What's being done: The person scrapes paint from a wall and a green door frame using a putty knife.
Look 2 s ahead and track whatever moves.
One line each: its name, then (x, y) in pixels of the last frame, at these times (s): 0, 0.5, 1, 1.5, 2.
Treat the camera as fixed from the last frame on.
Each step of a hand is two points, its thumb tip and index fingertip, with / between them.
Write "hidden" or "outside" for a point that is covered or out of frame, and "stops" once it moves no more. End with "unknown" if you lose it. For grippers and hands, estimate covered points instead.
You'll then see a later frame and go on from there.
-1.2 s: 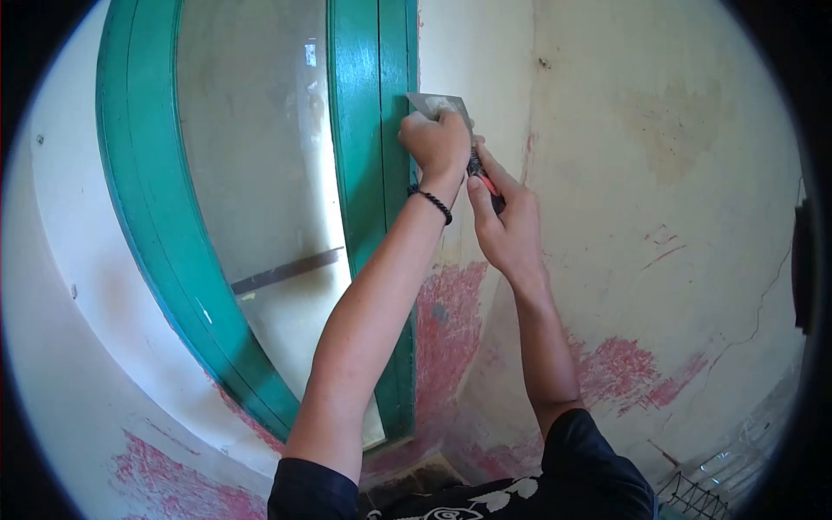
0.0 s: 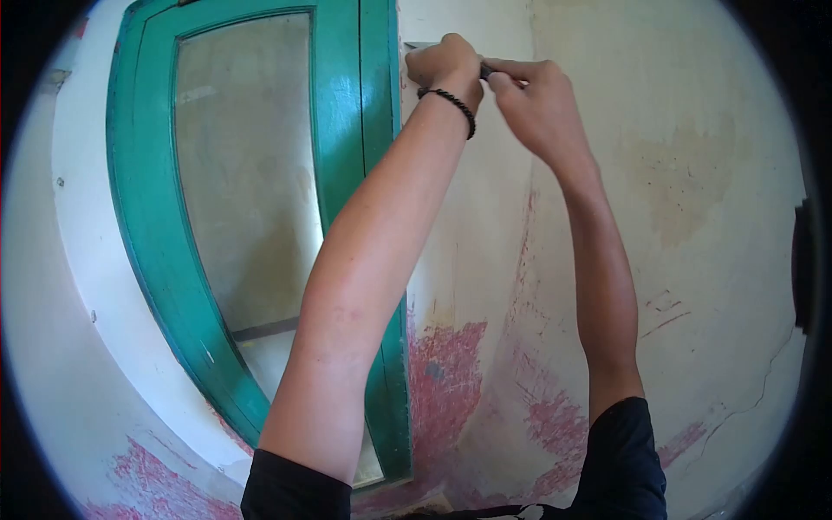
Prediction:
putty knife with red and black handle: (426, 45) (462, 141) (448, 327) (453, 312) (460, 274)
left hand: (450, 46)/(440, 50) (451, 139)/(449, 133) (442, 316)/(446, 319) (444, 304)/(447, 305) (452, 271)/(458, 273)
right hand: (499, 74)/(493, 65) (486, 205)/(482, 170) (456, 384)/(459, 354) (455, 371)/(460, 342) (466, 345)/(470, 313)

